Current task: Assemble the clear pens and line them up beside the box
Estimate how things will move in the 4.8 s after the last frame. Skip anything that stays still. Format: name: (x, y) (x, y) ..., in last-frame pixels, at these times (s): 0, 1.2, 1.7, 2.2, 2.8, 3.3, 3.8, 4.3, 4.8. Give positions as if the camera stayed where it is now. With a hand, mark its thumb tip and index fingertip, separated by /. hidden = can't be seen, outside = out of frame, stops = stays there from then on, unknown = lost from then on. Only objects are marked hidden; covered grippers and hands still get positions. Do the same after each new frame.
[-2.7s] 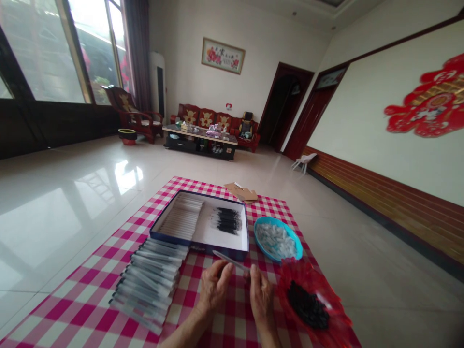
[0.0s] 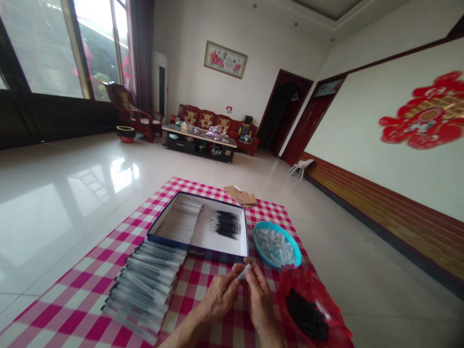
clear pen with black end: (238, 278) (234, 280) (234, 283) (234, 285) (239, 301) (235, 302) (237, 302) (238, 299) (197, 270)
translucent pen cap: (246, 270) hidden hidden (241, 280) (246, 290) (240, 293) (243, 295) (245, 294) (209, 265)
left hand: (239, 279)/(245, 286) (229, 285)/(235, 273) (228, 287)/(234, 274) (233, 291)/(237, 276) (246, 300)/(239, 322) (233, 303)/(238, 316) unknown

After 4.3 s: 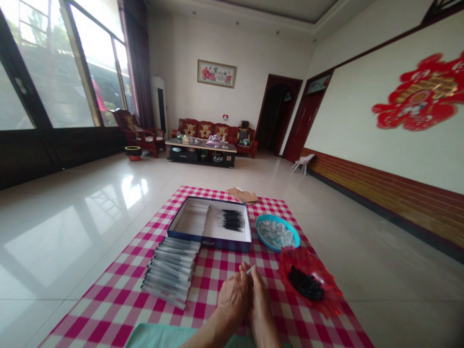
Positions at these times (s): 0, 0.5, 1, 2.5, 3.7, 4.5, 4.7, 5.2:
clear pen with black end: (246, 275) (210, 254) hidden hidden hidden hidden hidden hidden
translucent pen cap: (251, 270) (219, 249) hidden hidden hidden hidden hidden hidden
clear pen barrel: hidden hidden hidden (207, 213) (223, 241) (223, 242) (234, 244) (252, 263)
thin black ink refill: hidden hidden hidden hidden hidden (223, 223) (244, 230) (274, 257)
left hand: (244, 280)/(246, 273) (207, 259)/(211, 259) (182, 246)/(185, 249) (210, 211)/(209, 205) (223, 242)/(229, 249) (224, 242)/(230, 244) (233, 249)/(235, 239) (250, 266)/(256, 260)
right hand: (253, 267)/(246, 266) (256, 267)/(249, 264) (251, 268)/(246, 264) (253, 267)/(245, 265) (229, 228)/(224, 228) (227, 222)/(225, 223) (244, 219)/(247, 212) (281, 254)/(296, 246)

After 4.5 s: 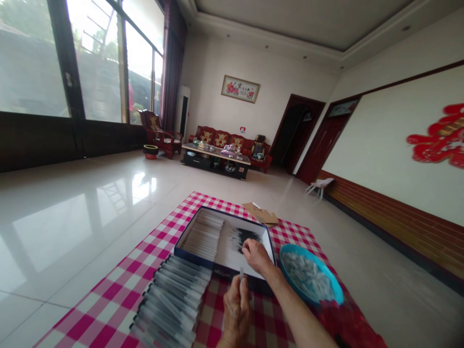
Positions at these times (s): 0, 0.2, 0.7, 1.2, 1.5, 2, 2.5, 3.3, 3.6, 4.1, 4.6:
clear pen barrel: (241, 276) (257, 285) (285, 322) (284, 320) (280, 313) hidden hidden (279, 313) (261, 313) stops
thin black ink refill: (241, 248) (272, 267) (320, 322) (293, 317) (286, 312) hidden hidden hidden hidden hidden hidden
left hand: (244, 279)/(249, 282) (257, 294)/(259, 277) (282, 327)/(289, 317) (280, 325)/(286, 313) (272, 319)/(281, 303) (274, 318)/(279, 306) (275, 318)/(281, 305) (278, 320)/(284, 314) (280, 318)/(284, 316) (278, 321)/(285, 318) (275, 321)/(282, 321)
right hand: (246, 249)/(243, 249) (274, 252)/(275, 242) (335, 324)/(353, 311) (304, 321)/(298, 311) (290, 320)/(282, 311) (352, 345)/(336, 330) (355, 336)/(345, 333) (294, 319)/(286, 311) (293, 321)/(285, 313) (291, 322)/(285, 320) (294, 325)/(285, 318)

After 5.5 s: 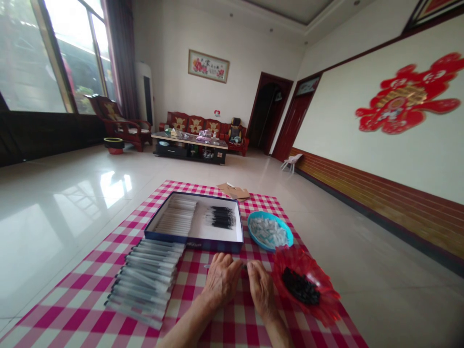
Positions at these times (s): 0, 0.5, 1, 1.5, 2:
clear pen barrel: (226, 266) (226, 265) (226, 266) (229, 257) (219, 251)
left hand: (237, 268)/(242, 269) (238, 269)/(242, 271) (238, 271)/(242, 271) (236, 260)/(234, 276) (223, 246)/(227, 247)

